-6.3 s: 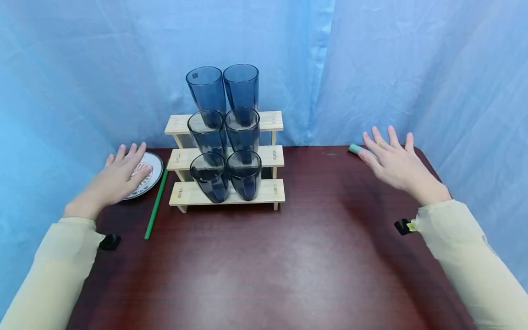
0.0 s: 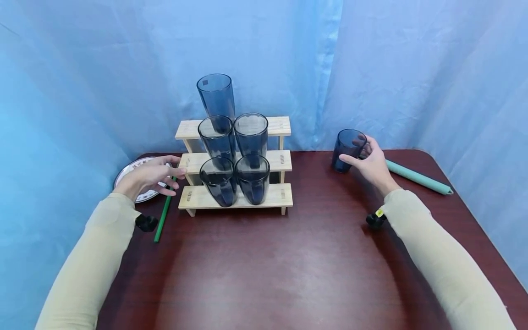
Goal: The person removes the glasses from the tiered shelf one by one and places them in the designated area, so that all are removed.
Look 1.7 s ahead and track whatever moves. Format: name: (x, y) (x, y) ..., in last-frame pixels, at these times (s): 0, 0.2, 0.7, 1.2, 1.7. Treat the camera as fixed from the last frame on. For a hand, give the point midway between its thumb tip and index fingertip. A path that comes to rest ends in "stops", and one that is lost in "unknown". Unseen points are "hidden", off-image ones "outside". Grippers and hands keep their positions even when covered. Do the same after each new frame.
right hand: (354, 144) (354, 145) (353, 145) (361, 135) (320, 91)

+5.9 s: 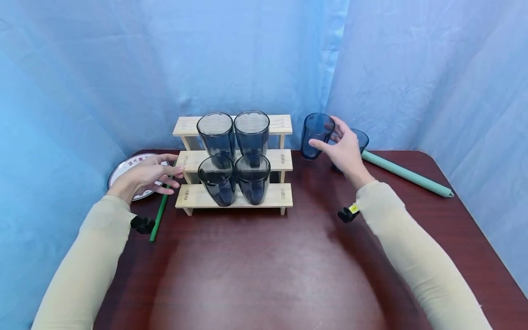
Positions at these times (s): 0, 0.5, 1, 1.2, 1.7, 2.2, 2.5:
blue glass tumbler: (316, 136) (314, 148) (312, 150) stops
right hand: (324, 127) (321, 141) (320, 143) (320, 144) (319, 145) (325, 131) (318, 117)

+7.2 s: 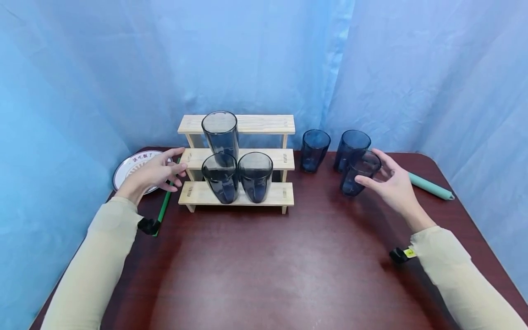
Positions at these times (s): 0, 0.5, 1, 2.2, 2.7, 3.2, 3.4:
right hand: (369, 163) (371, 161) (371, 162) (370, 162) (375, 156) (353, 134) (320, 125)

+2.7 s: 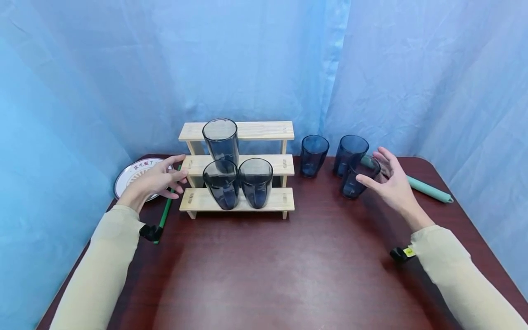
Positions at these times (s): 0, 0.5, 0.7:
right hand: (373, 160) (351, 139) (318, 131)

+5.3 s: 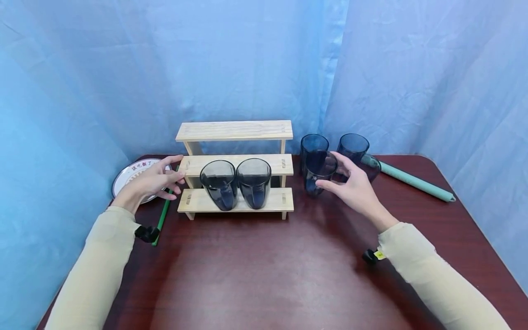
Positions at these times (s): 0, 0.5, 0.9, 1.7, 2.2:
right hand: (328, 166) (323, 172) (320, 171) (320, 170) (312, 158)

